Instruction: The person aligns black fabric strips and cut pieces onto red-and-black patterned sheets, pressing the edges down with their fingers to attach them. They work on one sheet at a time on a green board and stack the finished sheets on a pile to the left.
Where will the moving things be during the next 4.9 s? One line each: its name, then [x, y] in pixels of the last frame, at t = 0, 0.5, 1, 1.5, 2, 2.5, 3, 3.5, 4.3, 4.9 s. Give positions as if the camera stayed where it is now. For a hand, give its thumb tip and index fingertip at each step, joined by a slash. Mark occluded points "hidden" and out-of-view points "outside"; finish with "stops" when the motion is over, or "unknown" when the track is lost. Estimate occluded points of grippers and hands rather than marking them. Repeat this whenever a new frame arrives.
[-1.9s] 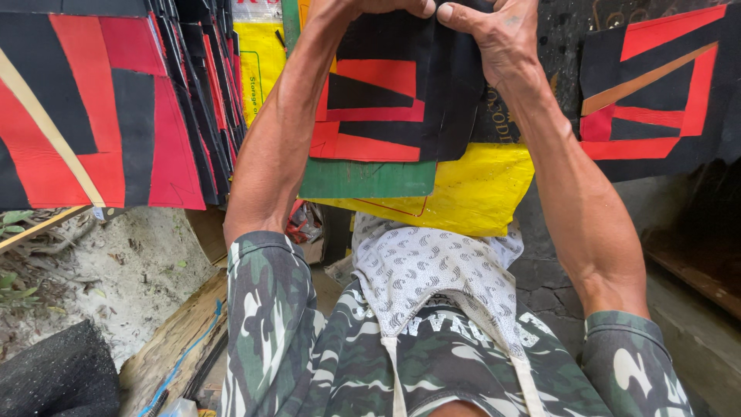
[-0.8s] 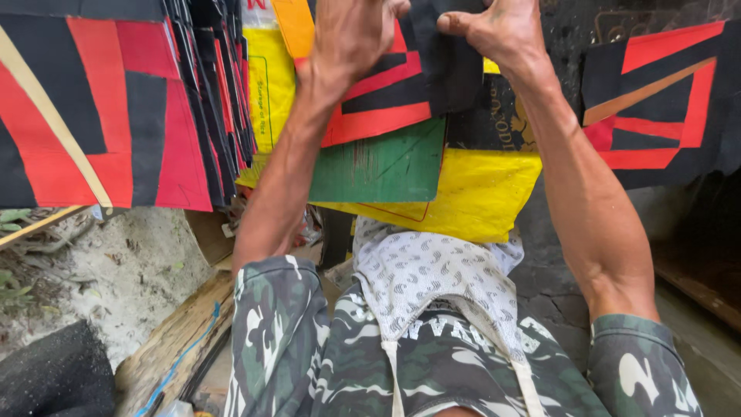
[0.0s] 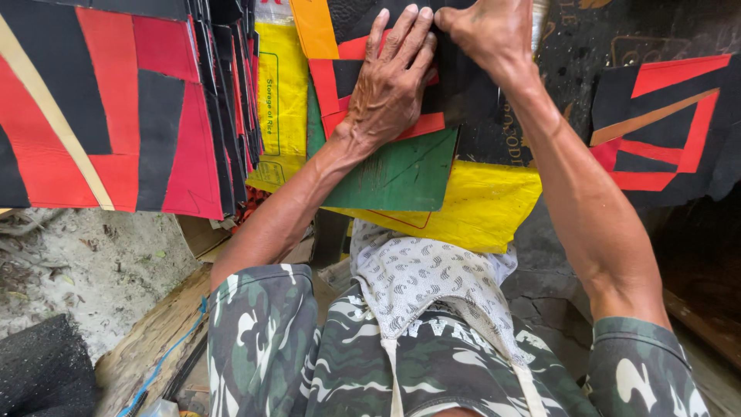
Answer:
red-and-black patchwork sheet with orange corner: [388, 56] [395, 52] [388, 54] [392, 50] [384, 55] [382, 75] [413, 105] [417, 106] [397, 99] [364, 56]
left hand: [426, 71]/[432, 35] [434, 86]/[431, 40] [436, 101]/[436, 54] [432, 120]/[437, 83] [361, 119]/[333, 83] [347, 145]/[334, 120] [356, 200]/[353, 186] [385, 194]/[383, 175] [378, 185]/[371, 160] [333, 204]/[324, 178]
right hand: [442, 10]/[468, 20] outside [456, 70]/[503, 7] [456, 120]/[472, 77] [480, 119]/[495, 84] [497, 96]/[501, 85] [493, 87]/[496, 56] [458, 48]/[464, 52] [503, 74]/[495, 69] [542, 63]/[533, 25]

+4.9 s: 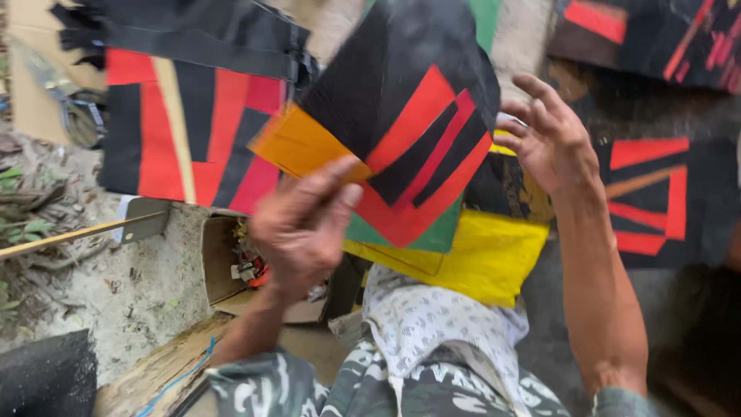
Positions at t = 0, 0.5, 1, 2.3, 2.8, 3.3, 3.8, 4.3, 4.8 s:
red-and-black patchwork sheet with orange corner: [388, 127] hidden hidden outside outside outside outside hidden hidden
patchwork sheet with pink, red and brown stripes: [614, 29] [614, 29] [614, 29] [586, 38] [604, 20] outside [414, 136] [412, 130] [419, 134]
black fabric strip: [654, 35] [654, 35] [654, 35] [644, 49] [579, 71] [512, 94] [442, 118] [436, 120] [504, 170]
right hand: [522, 110]/[516, 87] [471, 129]/[479, 105] [466, 147]/[472, 131] [657, 77]/[687, 52] [655, 78]/[687, 41] [646, 76]/[665, 14] [452, 161]/[470, 129] [462, 172]/[453, 146] [495, 203]/[492, 186]

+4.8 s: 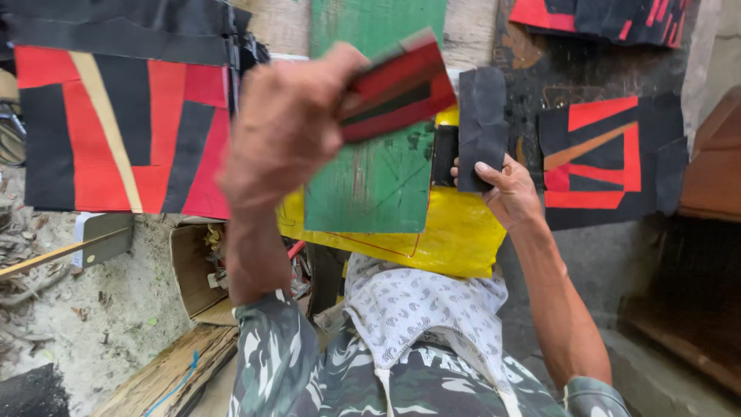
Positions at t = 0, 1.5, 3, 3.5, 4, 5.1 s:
patchwork sheet with pink, red and brown stripes: [388, 90] [340, 117] [357, 121] stops
black fabric strip: [482, 127] [437, 126] stops
left hand: [335, 105]/[346, 86] [360, 176]/[336, 153] [389, 177]/[378, 158] stops
right hand: [475, 165]/[471, 148] [443, 162]/[436, 141] [437, 167]/[435, 138] [432, 172]/[433, 139] stops

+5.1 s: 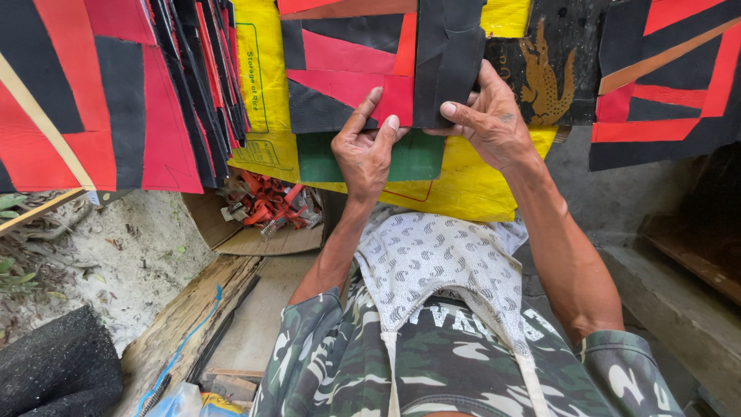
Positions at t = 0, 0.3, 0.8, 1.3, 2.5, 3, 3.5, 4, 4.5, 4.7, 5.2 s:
patchwork sheet with pink, red and brown stripes: [350, 38] [351, 39] [350, 36] [349, 33] [349, 29] [348, 28] [350, 25] [357, 29] stops
black fabric strip: [449, 41] [450, 42] [449, 39] [460, 39] [460, 34] [468, 33] [458, 30] [459, 35] stops
left hand: [394, 118]/[381, 87] [394, 117]/[380, 88] [396, 118]/[378, 84] [405, 117]/[377, 79] [410, 114]/[377, 79] [408, 106]/[377, 73] [405, 111]/[376, 75] [408, 115]/[382, 79] [404, 101]/[379, 76] stops
right hand: [445, 106]/[450, 56] [461, 89]/[452, 60] [448, 104]/[448, 83] [428, 115]/[438, 86] [428, 114]/[438, 85] [432, 111]/[446, 83] [427, 110]/[436, 84] [428, 111]/[440, 67] [426, 104]/[441, 71] stops

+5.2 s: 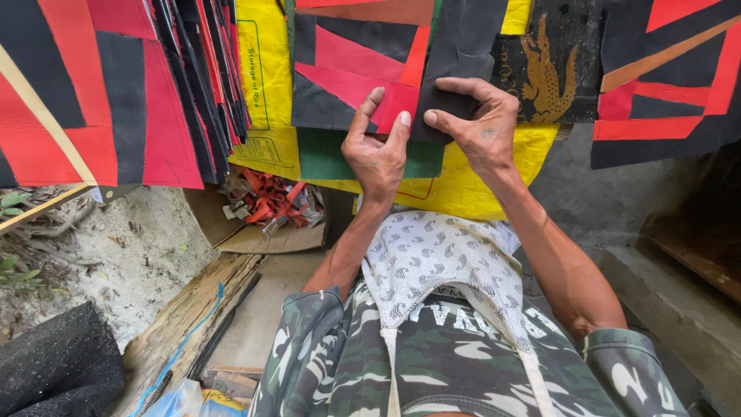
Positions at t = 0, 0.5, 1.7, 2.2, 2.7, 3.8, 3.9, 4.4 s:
patchwork sheet with pink, red and brown stripes: [360, 38] [364, 37] [343, 42] [354, 44] [354, 41] stops
black fabric strip: [463, 50] [464, 49] [440, 40] [456, 27] stops
left hand: [404, 114]/[381, 88] [406, 105]/[380, 84] [394, 106]/[365, 84] [401, 95]/[406, 66] [413, 77]/[414, 15] [422, 70]/[416, 12] [423, 70]/[417, 14] [409, 51]/[409, 8]
right hand: [425, 115]/[438, 85] [432, 101]/[445, 74] [415, 95]/[426, 63] [450, 79]/[453, 35] [447, 77]/[465, 33] [441, 72]/[457, 34] [446, 74]/[455, 28] [445, 61]/[456, 26]

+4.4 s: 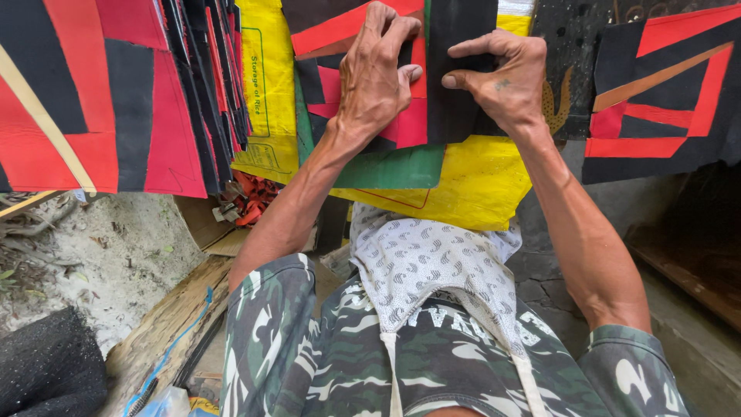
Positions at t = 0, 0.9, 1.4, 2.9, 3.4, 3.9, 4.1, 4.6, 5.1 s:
black fabric strip: [461, 49] [458, 49] [458, 50] [459, 47] [458, 49] [456, 51] [455, 52] [465, 49] [463, 64]
left hand: [410, 70]/[413, 31] [412, 73]/[413, 35] [422, 64]/[412, 32] [416, 42]/[410, 21] [417, 44]/[410, 22] [418, 43]/[407, 23] [414, 45]/[412, 22] [416, 25]/outside [423, 43]/[410, 15]
right hand: [445, 81]/[456, 49] [443, 82]/[454, 50] [449, 79]/[453, 48] [445, 61]/[459, 31] [447, 64]/[461, 33] [444, 62]/[459, 30] [446, 65]/[457, 34] [453, 68]/[466, 39] [454, 41]/[466, 9]

